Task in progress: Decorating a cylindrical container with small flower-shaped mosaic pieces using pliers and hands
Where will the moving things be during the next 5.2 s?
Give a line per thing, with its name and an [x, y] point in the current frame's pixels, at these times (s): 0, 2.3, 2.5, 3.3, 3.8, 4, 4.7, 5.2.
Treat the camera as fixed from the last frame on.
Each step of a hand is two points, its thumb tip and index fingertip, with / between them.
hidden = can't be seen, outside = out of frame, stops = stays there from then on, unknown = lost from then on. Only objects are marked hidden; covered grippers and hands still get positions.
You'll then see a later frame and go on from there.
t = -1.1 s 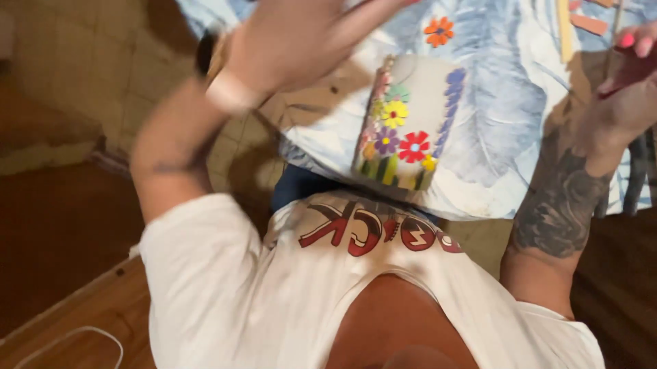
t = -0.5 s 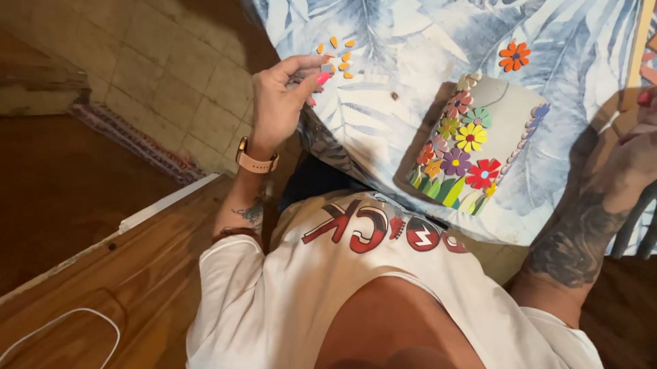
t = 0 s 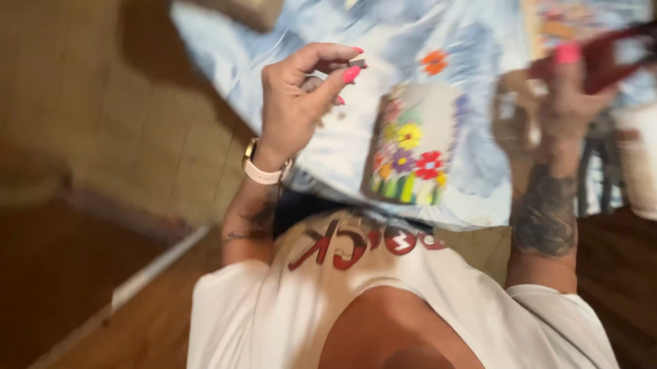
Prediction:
red-handled tile nippers: [606, 56] hidden [541, 43] [571, 17] outside outside [504, 6] [498, 24]
left hand: [357, 72]/[357, 57] [449, 23]/[443, 37] unknown

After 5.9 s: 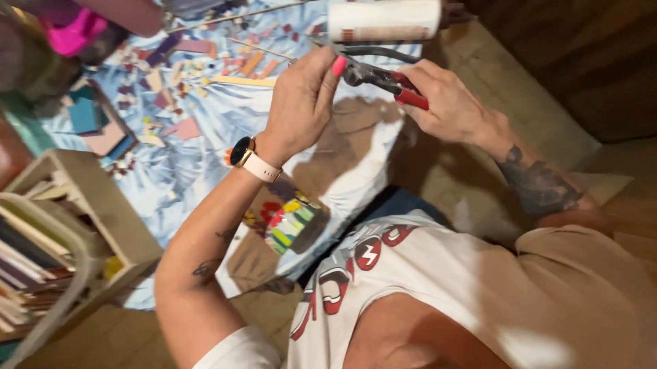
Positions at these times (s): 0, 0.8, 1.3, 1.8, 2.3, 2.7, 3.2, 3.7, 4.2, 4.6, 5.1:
red-handled tile nippers: [382, 80] [490, 157] [499, 165] [503, 167] [500, 167] [497, 167] [491, 167] [494, 168] [497, 167] [494, 168] [490, 170]
left hand: [340, 67]/[328, 86] [450, 160]/[446, 173] [461, 165]/[454, 177] [463, 164]/[450, 176] [458, 166]/[451, 173] [451, 171]/[446, 180] [448, 170]/[445, 179] [452, 172]/[448, 180] [452, 171]/[442, 175] [453, 173]/[439, 177] [444, 176]/[441, 183]
right hand: [401, 106]/[393, 78] [525, 173]/[518, 156] [530, 181]/[534, 175] [534, 183]/[520, 165] [530, 184]/[515, 164] [526, 186]/[516, 172] [524, 187]/[510, 169] [523, 186]/[519, 175] [526, 185]/[512, 165] [529, 186]/[514, 168] [517, 185]/[505, 168]

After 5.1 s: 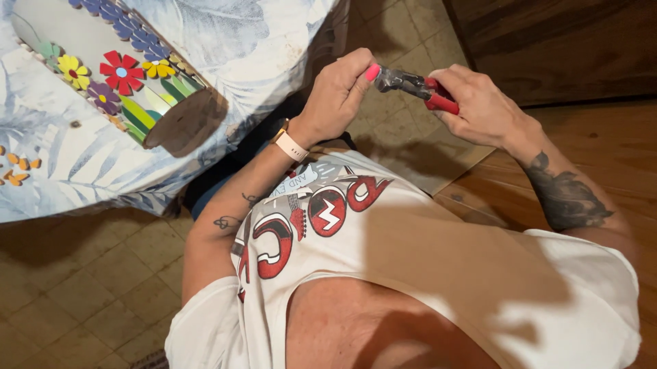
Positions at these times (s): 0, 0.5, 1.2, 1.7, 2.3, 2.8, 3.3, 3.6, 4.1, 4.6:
left hand: [374, 69]/[367, 83] [375, 70]/[367, 86] [372, 67]/[366, 83] [372, 73]/[357, 82] [365, 77]/[362, 91] [371, 78]/[369, 92] [366, 76]/[364, 90] [367, 78]/[367, 92] [367, 84]/[356, 90] [360, 82]/[360, 94]
right hand: [438, 106]/[431, 87] [443, 105]/[443, 98] [435, 105]/[429, 83] [439, 110]/[427, 88] [436, 113]/[426, 93] [433, 109]/[432, 98] [433, 109]/[425, 89] [440, 106]/[440, 101] [439, 109]/[427, 87] [432, 108]/[423, 90]

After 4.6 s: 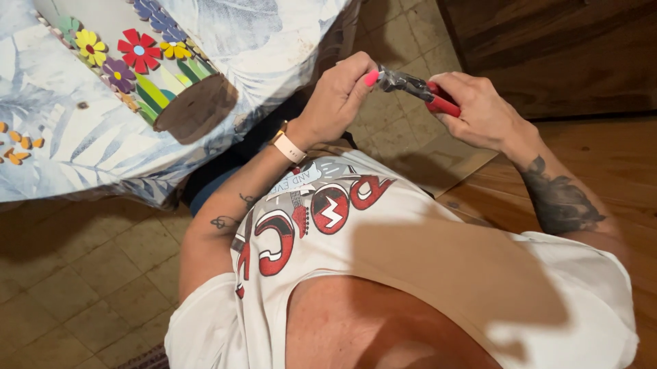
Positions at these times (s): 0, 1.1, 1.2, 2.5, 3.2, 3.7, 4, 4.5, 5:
red-handled tile nippers: [418, 88] [416, 92] [416, 91] [416, 95] [415, 94] [438, 62] [435, 49] [429, 36] [424, 35]
left hand: [373, 73]/[371, 87] [375, 76]/[367, 91] [374, 78]/[367, 90] [375, 78]/[369, 94] [377, 79]/[370, 96] [375, 71]/[375, 95] [375, 66]/[378, 86] [365, 62]/[384, 80] [361, 62]/[386, 82]
right hand: [437, 108]/[430, 90] [437, 110]/[429, 94] [439, 113]/[428, 90] [440, 110]/[438, 101] [436, 109]/[435, 101] [383, 97]/[403, 80] [376, 77]/[397, 63] [376, 71]/[396, 57] [381, 69]/[391, 57]

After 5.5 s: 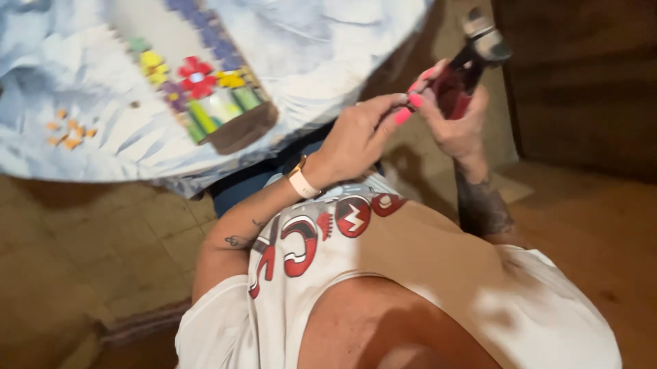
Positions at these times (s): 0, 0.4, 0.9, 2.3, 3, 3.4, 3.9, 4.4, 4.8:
red-handled tile nippers: [468, 66] outside outside [296, 7] stops
left hand: [402, 116]/[411, 102] [213, 260]/[258, 225] [91, 242]/[141, 202] [146, 148]/[178, 25] unknown
right hand: [413, 90]/[428, 75] outside outside [319, 103]/outside [346, 79]/outside [309, 21]/outside [231, 12]/outside outside/[285, 1] outside/[325, 27]

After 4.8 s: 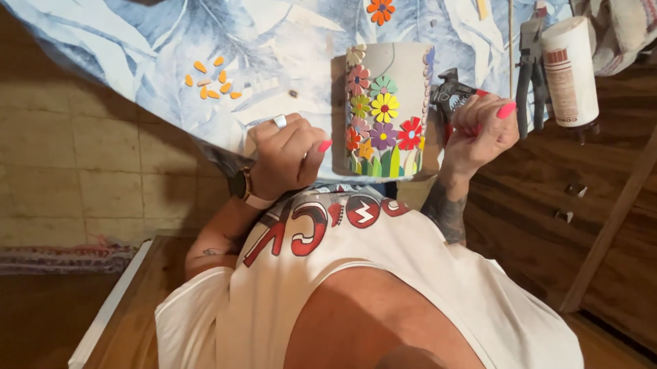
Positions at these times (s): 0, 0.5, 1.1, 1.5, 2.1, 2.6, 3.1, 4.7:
orange petal tile: [189, 80] [189, 80] [189, 80] [189, 80] [195, 75] [154, 86] hidden hidden
left hand: [326, 148]/[327, 143] [328, 119]/[327, 127] [328, 113]/[328, 119] [198, 114]/[192, 93] [193, 83]/[186, 71] [159, 90]/[143, 82] [183, 115]/[167, 101] [413, 46]/[415, 39]
right hand: [510, 110]/[481, 132] [537, 325]/[539, 351] [538, 332]/[500, 344] [427, 301]/[403, 287] [240, 54]/[232, 40] [234, 32]/[231, 27] [214, 36]/[224, 44] [441, 47]/[444, 65]

